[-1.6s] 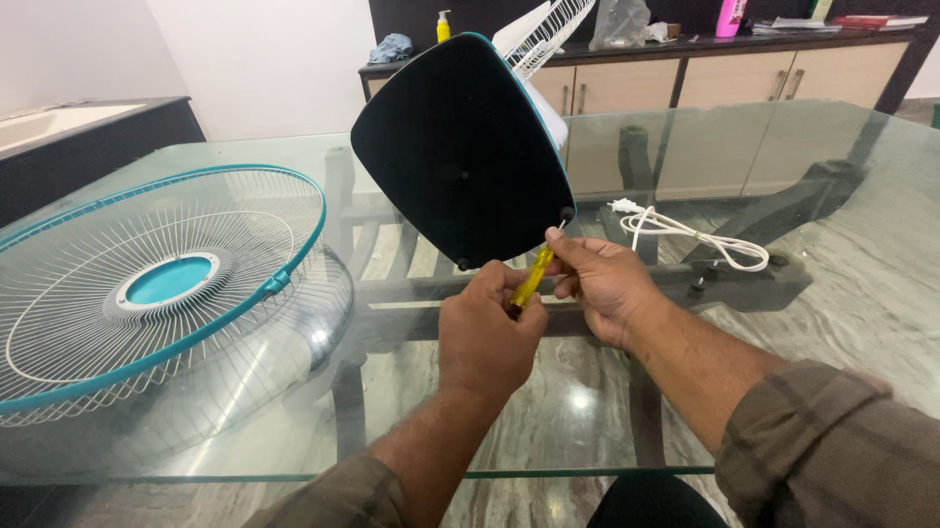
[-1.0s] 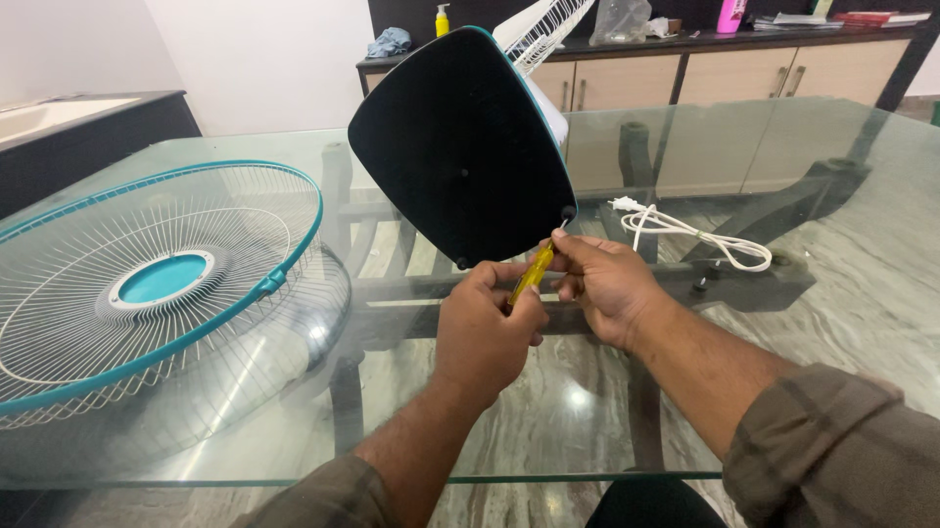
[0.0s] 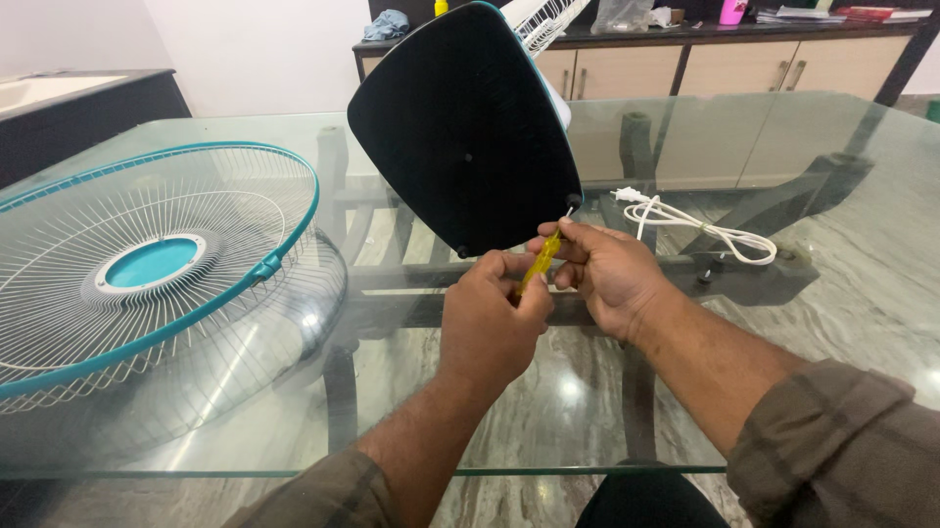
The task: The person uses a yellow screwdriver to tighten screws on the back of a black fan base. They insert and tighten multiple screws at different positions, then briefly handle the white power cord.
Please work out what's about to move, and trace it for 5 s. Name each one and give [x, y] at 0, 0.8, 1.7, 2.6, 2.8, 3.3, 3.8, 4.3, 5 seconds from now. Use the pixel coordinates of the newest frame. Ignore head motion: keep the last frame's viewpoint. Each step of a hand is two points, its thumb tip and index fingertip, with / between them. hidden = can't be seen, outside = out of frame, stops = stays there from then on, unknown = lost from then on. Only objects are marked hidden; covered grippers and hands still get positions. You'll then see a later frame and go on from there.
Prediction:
left hand: [540, 281]/[532, 270] [535, 265]/[539, 275] [534, 257]/[547, 289] [524, 259]/[540, 307] [520, 254]/[540, 298] [520, 255]/[539, 304] [530, 260]/[539, 317] [540, 265]/[534, 315] [540, 259]/[553, 302]
right hand: [566, 220]/[547, 236] [571, 218]/[550, 231] [566, 212]/[551, 232] [583, 210]/[563, 224] [579, 222]/[591, 212] [576, 211]/[575, 194] [578, 213]/[578, 195] [577, 229]/[563, 233] [576, 208]/[553, 227]

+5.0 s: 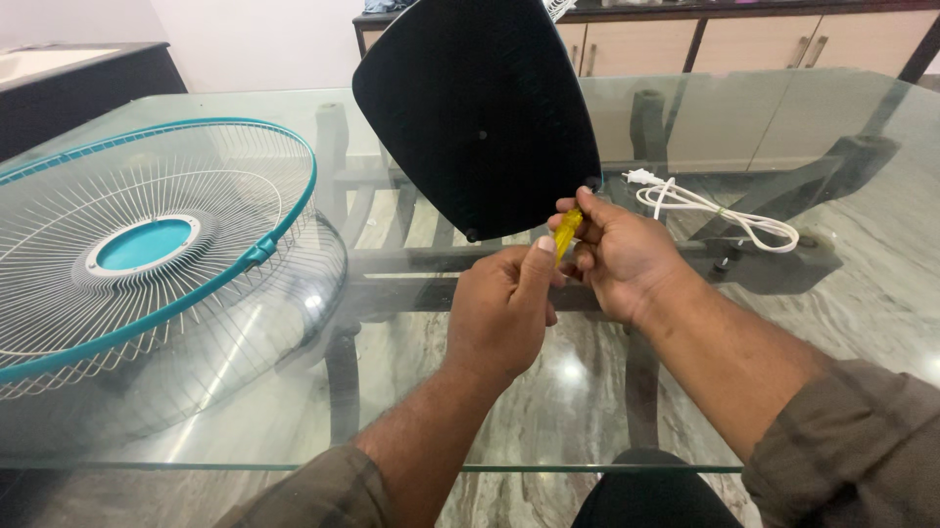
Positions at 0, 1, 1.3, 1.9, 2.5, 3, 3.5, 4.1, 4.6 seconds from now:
yellow screwdriver: [567, 230] [563, 240] [561, 231] [555, 228] [565, 220] [585, 209] [575, 235] stops
left hand: [549, 241]/[560, 287] [565, 272]/[535, 279] [558, 248]/[557, 285] [545, 244]/[549, 294] [570, 234]/[540, 259] [575, 254]/[545, 247] [589, 282]/[539, 291] [581, 239]/[588, 260] [561, 220]/[607, 237]
right hand: [586, 188]/[561, 208] [584, 191]/[569, 204] [587, 196]/[569, 206] [596, 215]/[578, 149] [594, 221]/[585, 164] [601, 207]/[590, 162] [583, 194]/[587, 163] stops

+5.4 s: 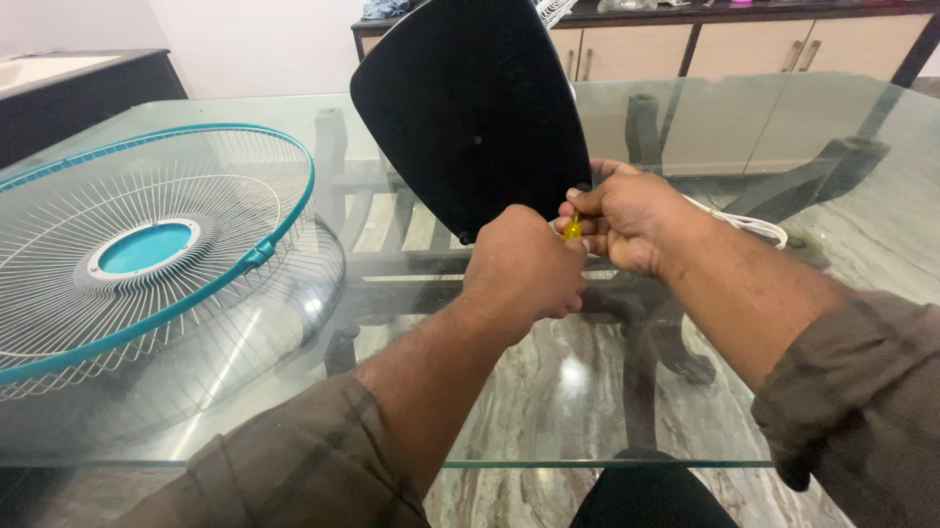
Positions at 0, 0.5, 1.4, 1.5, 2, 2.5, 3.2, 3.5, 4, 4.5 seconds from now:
yellow screwdriver: [570, 229] [480, 247] [342, 253] [341, 268] [350, 251] [344, 256] [335, 266] stops
black rubber foot with screw: hidden [714, 266] [714, 266] [714, 266] [714, 261] [584, 276] [442, 278] [445, 285] [444, 283] [437, 277]
left hand: [582, 247]/[568, 268] [465, 266]/[461, 260] [369, 280]/[357, 267] [369, 276]/[359, 267] [378, 276]/[373, 272] [398, 284]/[394, 279] [455, 303]/[450, 288] [453, 303]/[444, 291] [440, 292]/[444, 291] [436, 284]/[431, 290]
right hand: [568, 191]/[568, 165] [585, 198]/[589, 200] [534, 275]/[541, 265] [546, 273]/[551, 258] [711, 263]/[732, 270] [587, 270]/[595, 272] [451, 271]/[451, 289] [453, 272]/[454, 295] [456, 267]/[453, 293] [458, 272]/[447, 270]

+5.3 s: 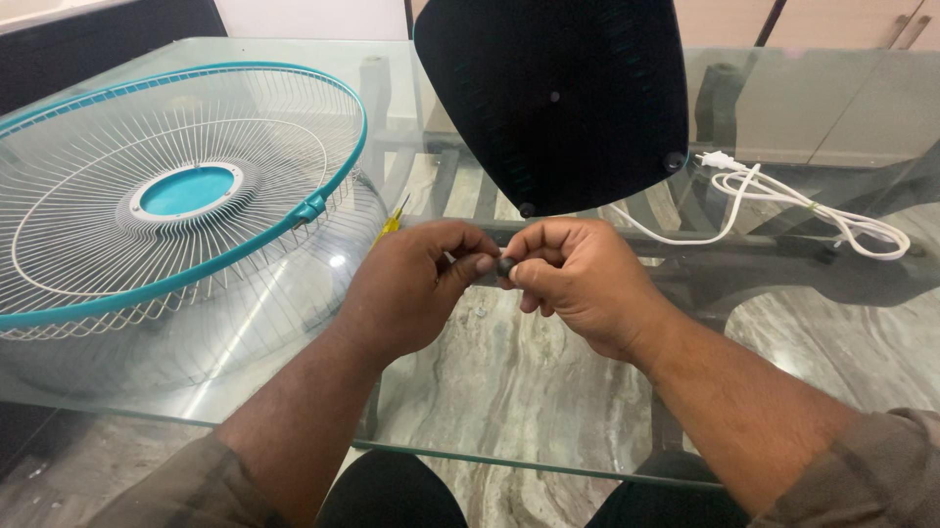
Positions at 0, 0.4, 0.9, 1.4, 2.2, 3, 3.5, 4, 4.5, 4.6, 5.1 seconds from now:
black rubber foot with screw: [502, 265] [508, 270] [508, 274] [510, 253] outside outside outside outside outside outside outside
left hand: [492, 261]/[491, 260] [494, 274]/[493, 277] [498, 269]/[502, 283] [495, 253]/[496, 263] [526, 106]/outside [550, 98]/[558, 50] [542, 111]/[550, 60] [545, 109]/[554, 54] [499, 156]/[503, 63] [464, 207]/[461, 159] [379, 265]/[377, 255]
right hand: [511, 272]/[503, 263] [514, 274]/[507, 265] [517, 281]/[512, 276] [523, 262]/[513, 261] outside outside outside outside outside outside outside

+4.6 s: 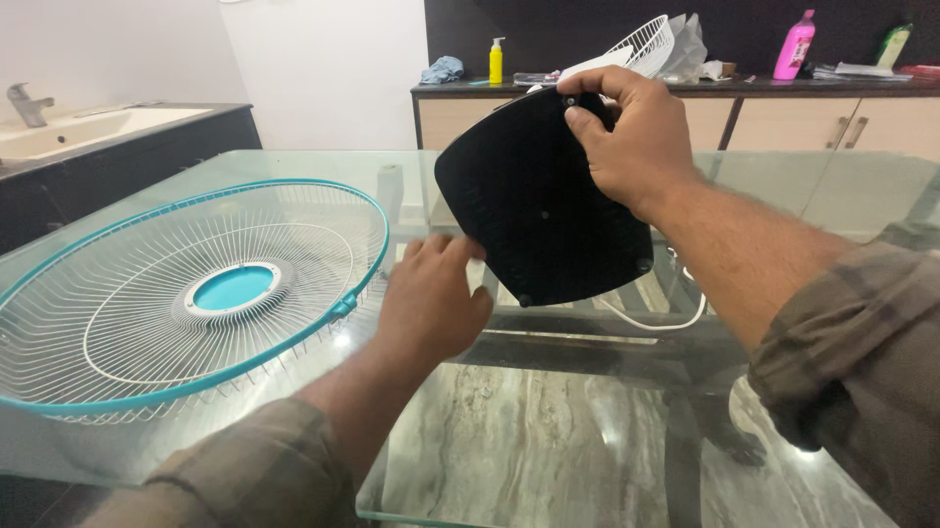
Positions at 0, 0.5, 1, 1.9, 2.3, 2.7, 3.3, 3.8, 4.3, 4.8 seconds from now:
yellow screwdriver: hidden [413, 314] [455, 262] [541, 145] [546, 146] [558, 135] [533, 138] [531, 152] [540, 135] [541, 151]
left hand: [480, 294]/[477, 254] [402, 346]/[401, 336] [450, 258]/[450, 260] [533, 157]/[536, 154] [535, 155]/[545, 158] [556, 151]/[567, 168] [538, 163]/[533, 148] [511, 137]/[542, 165] [543, 149]/[550, 174] [537, 131]/[559, 173]
right hand: [569, 114]/[560, 94] [567, 117]/[558, 95] [570, 116]/[559, 92] [578, 117]/[568, 92] [579, 117]/[569, 92] [585, 107]/[585, 49] [545, 106]/[539, 135] [557, 116]/[542, 135] [541, 106]/[535, 133] [557, 118]/[539, 134]

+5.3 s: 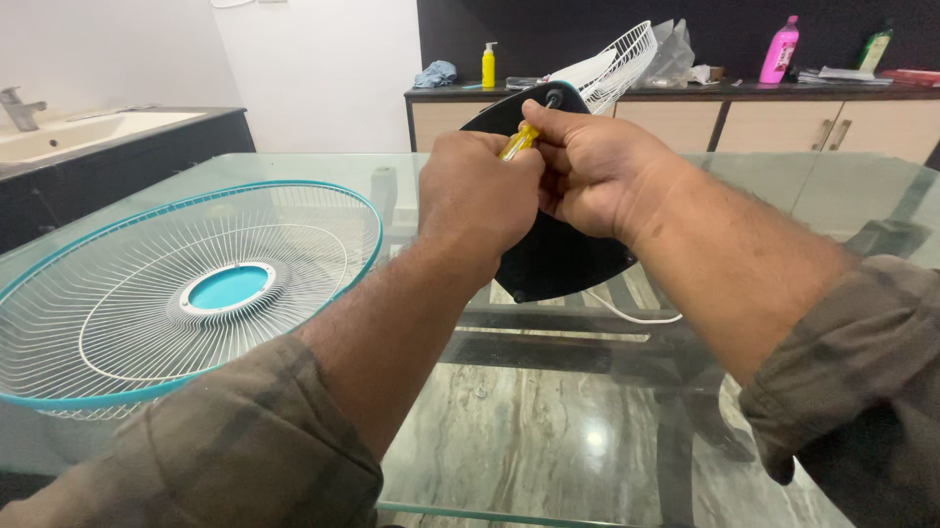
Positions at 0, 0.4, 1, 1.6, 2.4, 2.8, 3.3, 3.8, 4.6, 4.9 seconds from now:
yellow screwdriver: [521, 141] [526, 144] [529, 131] [527, 132] [528, 146] [543, 136] [541, 135] [528, 135] [542, 131] [547, 136]
left hand: [532, 161]/[528, 162] [523, 130]/[540, 165] [518, 124]/[523, 177] [531, 147]/[524, 166] [507, 139]/[524, 162] [542, 133]/[541, 176] [535, 139]/[556, 158] [502, 139]/[548, 129] [546, 140]/[523, 158] [541, 176]/[526, 184]
right hand: [528, 100]/[518, 125] [545, 115]/[516, 133] [545, 102]/[524, 129] [544, 90]/[526, 132] [552, 121]/[526, 144] [550, 103]/[531, 132] [582, 112]/[566, 144] [603, 163]/[598, 149] [602, 179]/[600, 168] [602, 174]/[599, 168]

